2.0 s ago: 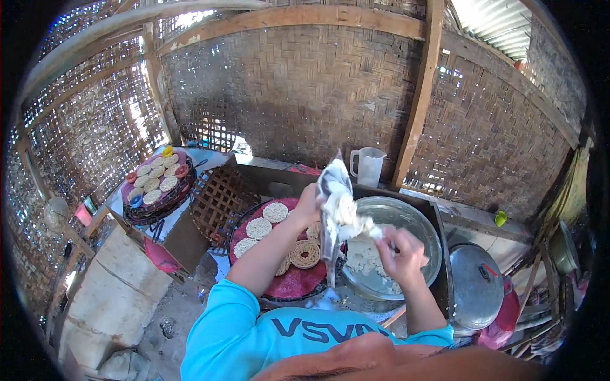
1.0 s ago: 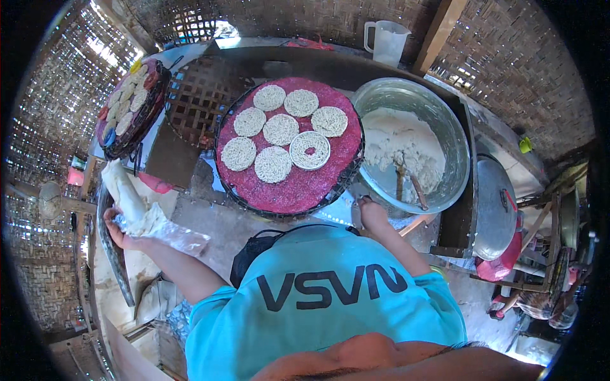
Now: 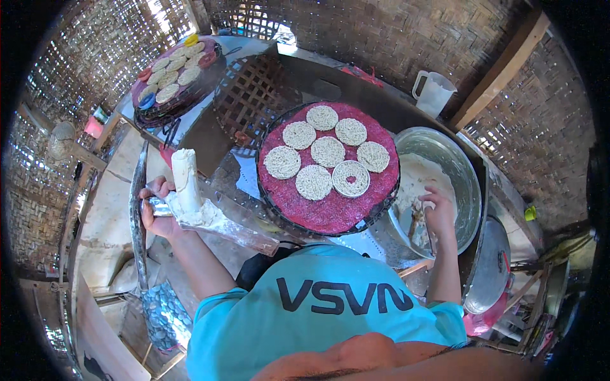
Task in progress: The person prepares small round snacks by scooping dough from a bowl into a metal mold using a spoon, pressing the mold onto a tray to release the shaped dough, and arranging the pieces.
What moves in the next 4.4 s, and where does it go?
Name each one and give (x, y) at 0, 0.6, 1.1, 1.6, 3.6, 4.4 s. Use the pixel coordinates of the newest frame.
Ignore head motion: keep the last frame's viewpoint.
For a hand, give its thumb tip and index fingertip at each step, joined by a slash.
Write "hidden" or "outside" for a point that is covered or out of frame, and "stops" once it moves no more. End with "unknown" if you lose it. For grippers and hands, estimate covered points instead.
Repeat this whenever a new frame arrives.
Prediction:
metal dough mold with long handles: (141, 208) (139, 228) (142, 227) (142, 226) (352, 155) (353, 161)
wooden plunger with cross handle: (202, 212) (200, 227) (206, 225) (207, 229) (401, 148) (378, 152)
left hand: (146, 208)/(142, 196) (145, 227)/(141, 217) (150, 226)/(146, 214) (150, 228)/(144, 216) (346, 139)/(370, 91) (302, 88)/(320, 102)
right hand: (425, 203)/(424, 196) (330, 171)/(333, 167) (332, 171)/(334, 167) (396, 164)/(402, 160) (425, 204)/(389, 182) (403, 179)/(395, 193)

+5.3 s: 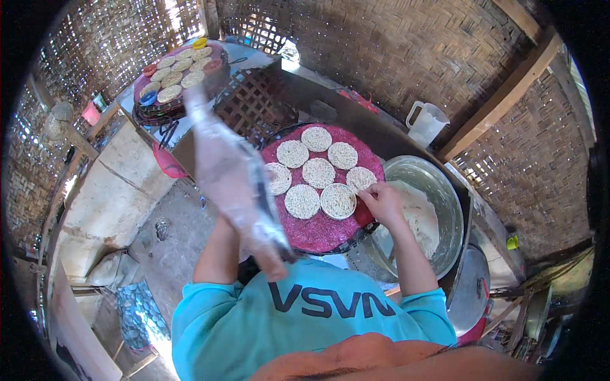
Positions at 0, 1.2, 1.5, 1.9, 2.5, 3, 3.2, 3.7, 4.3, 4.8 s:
metal dough mold with long handles: (262, 198) (181, 217) (231, 182) (326, 217) (329, 216) (338, 214) (333, 223) (338, 216) (381, 285) (363, 281)
wooden plunger with cross handle: (227, 173) (153, 225) (267, 185) (364, 207) (352, 207) (358, 208) (352, 219) (359, 219) (392, 294) (374, 293)
thin white shaping ring: (338, 201) (324, 232) (323, 233) (321, 233) (321, 233) (321, 233) (321, 233) (321, 233) (324, 232) (305, 208)
left hand: (262, 169)/(258, 156) (198, 203)/(190, 200) (248, 185)/(247, 168) (282, 120)/(328, 114) (271, 133)/(303, 133) (288, 134)/(315, 141) (281, 143)/(308, 149) (289, 140)/(326, 144) (316, 254)/(333, 205) (296, 228)/(286, 171)
right hand: (360, 194)/(363, 192) (346, 229)/(353, 229) (347, 239)/(328, 228) (400, 225)/(364, 240) (380, 219)/(364, 239) (386, 227)/(381, 242) (379, 238)/(376, 251) (382, 262)/(382, 254) (380, 318)/(391, 308) (368, 315)/(379, 309)

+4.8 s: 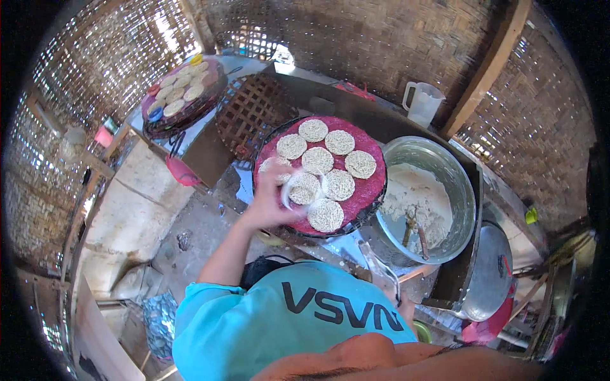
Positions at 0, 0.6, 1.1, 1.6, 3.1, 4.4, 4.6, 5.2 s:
metal dough mold with long handles: (378, 268) (371, 252) hidden hidden (323, 227) stops
thin white shaping ring: (302, 192) (247, 197) stops
woven tray with magenta mat and dough rounds: (320, 177) (320, 177) (320, 177) (320, 177) (320, 177) (324, 177) (323, 176) (300, 139)
small blue plastic cup: hidden hidden hidden hidden (302, 217) (305, 219) (305, 219) (284, 177)
small yellow plastic cup: hidden hidden hidden hidden (372, 193) (372, 193) (372, 193) (355, 135)
small pink plastic cup: hidden hidden hidden hidden (375, 167) (316, 113) (316, 113) (293, 75)
small red plastic cup: hidden hidden hidden (221, 184) hidden (255, 141) (243, 137) (219, 114)
left hand: (298, 214)/(281, 161) (255, 202)/(233, 183) (259, 155)/(257, 144) (233, 192)/(249, 185) (287, 206)/(295, 192) (271, 191)/(282, 186) (273, 194)/(286, 189) (244, 162)/(258, 149)
right hand: (385, 302)/(396, 295) (371, 270)/(387, 257) (352, 277)/(375, 262) (315, 261)/(323, 253) (367, 180)/(392, 173) (260, 164)/(279, 139) (267, 145)/(286, 121) (479, 215)/(481, 186)

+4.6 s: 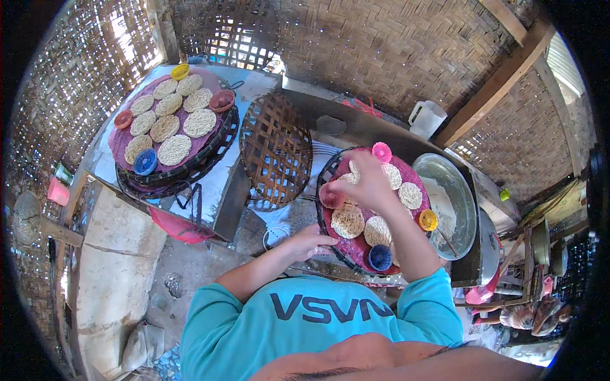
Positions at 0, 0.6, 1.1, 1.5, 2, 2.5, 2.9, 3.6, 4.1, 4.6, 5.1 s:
woven tray with magenta mat and dough rounds: (375, 210) (371, 184) (192, 89) (159, 105) (167, 110) stops
brown bamboo lattice tray: (275, 150) (275, 150) (275, 150) (275, 150) (275, 150) (275, 150) (275, 150) (273, 152) (343, 144) (370, 198) (368, 198)
small blue plastic cup: (380, 257) (388, 234) (238, 97) (195, 99) (202, 105) (202, 112) stops
small yellow plastic cup: (428, 220) (441, 184) (238, 36) (187, 62) (199, 65) stops
small pink plastic cup: (381, 152) (364, 111) (138, 60) (113, 98) (124, 101) stops
small red plastic cup: (332, 195) (300, 168) (129, 133) (119, 142) (127, 146) (127, 153) stops
left hand: (336, 241)/(340, 229) (318, 219)/(326, 200) (194, 139)/(191, 133) (168, 136)/(162, 136) (169, 140)/(166, 137) (179, 144)/(182, 147) (177, 152)/(183, 158) (139, 223)/(133, 219) (184, 222)/(181, 221) (174, 215)/(174, 214) (145, 225)/(147, 223)
right hand: (334, 192)/(346, 161) (519, 234)/(511, 210) (500, 259)/(490, 240) (484, 260)/(476, 243) (463, 239)/(457, 226) (440, 247)/(429, 226) (353, 234)/(347, 219) (276, 179)/(281, 147) (400, 162)/(400, 151) (422, 230)/(422, 223) (425, 230)/(435, 223)

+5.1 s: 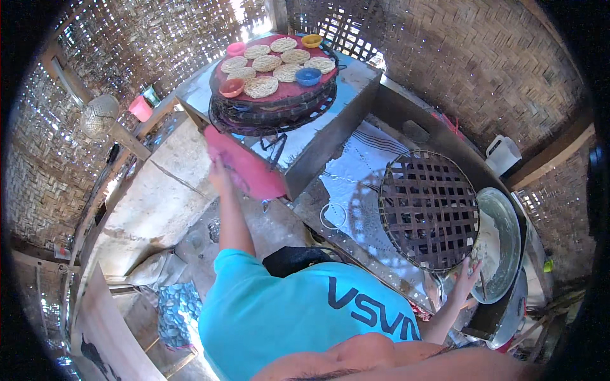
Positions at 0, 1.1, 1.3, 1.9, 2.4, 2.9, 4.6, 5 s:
metal dough mold with long handles: (434, 284) (434, 284) (434, 284) (434, 284) (434, 284) (423, 282) (496, 264) (493, 226)
wooden plunger with cross handle: hidden hidden hidden hidden hidden (430, 279) (528, 292) (549, 273)
round purple-pink mesh mat: (244, 165) (441, 199) (424, 203) (425, 206) (436, 206) stops
left hand: (220, 158)/(222, 157) (454, 135)/(448, 121) (407, 151)/(396, 134) (380, 184)/(370, 159) (388, 169)/(377, 144) (320, 201)/(319, 198) (495, 255)/(496, 250) (510, 225)/(510, 219)
right hand: (468, 260)/(479, 259) (470, 221)/(484, 205) (467, 226)/(480, 215) (466, 238)/(481, 221) (475, 249)/(492, 238) (423, 301)/(437, 290) (522, 284)/(538, 277) (561, 296)/(565, 298)

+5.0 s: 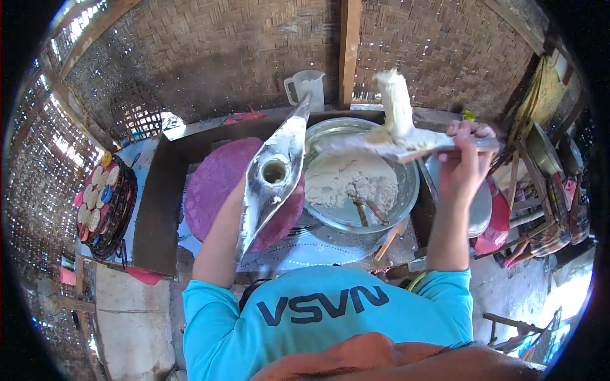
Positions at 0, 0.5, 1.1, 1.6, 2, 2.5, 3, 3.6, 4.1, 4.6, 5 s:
metal dough mold with long handles: (274, 173) (224, 170) (173, 193) (164, 198) (159, 196) (159, 197) (314, 189) (300, 173) (322, 172) (281, 160) (318, 177)
wooden plunger with cross handle: (402, 138) (297, 141) (251, 163) (247, 177) (246, 184) (249, 186) (315, 232) (314, 206) (323, 221) (307, 194) (320, 222)
dough-covered spoon with wooden handle: (372, 206) (372, 206) (382, 215) (376, 221) (358, 227) (360, 200) (383, 164) (367, 148) (371, 152) (376, 147) (361, 148)
left hand: (284, 157)/(290, 148) (248, 166)/(248, 152) (200, 192)/(197, 178) (195, 197)/(191, 188) (191, 193)/(187, 185) (189, 202)/(190, 184) (327, 176)/(330, 162) (295, 158)/(307, 155) (322, 170)/(318, 164) (310, 166)/(308, 140) (305, 154)/(319, 157)
right hand: (458, 136)/(473, 130) (348, 173)/(351, 151) (398, 209)/(391, 209) (390, 220)/(388, 220) (372, 228)/(373, 227) (373, 203)/(370, 203) (415, 163)/(401, 154) (407, 148)/(397, 135) (367, 165)/(360, 158) (388, 154)/(389, 139) (370, 154)/(373, 146)

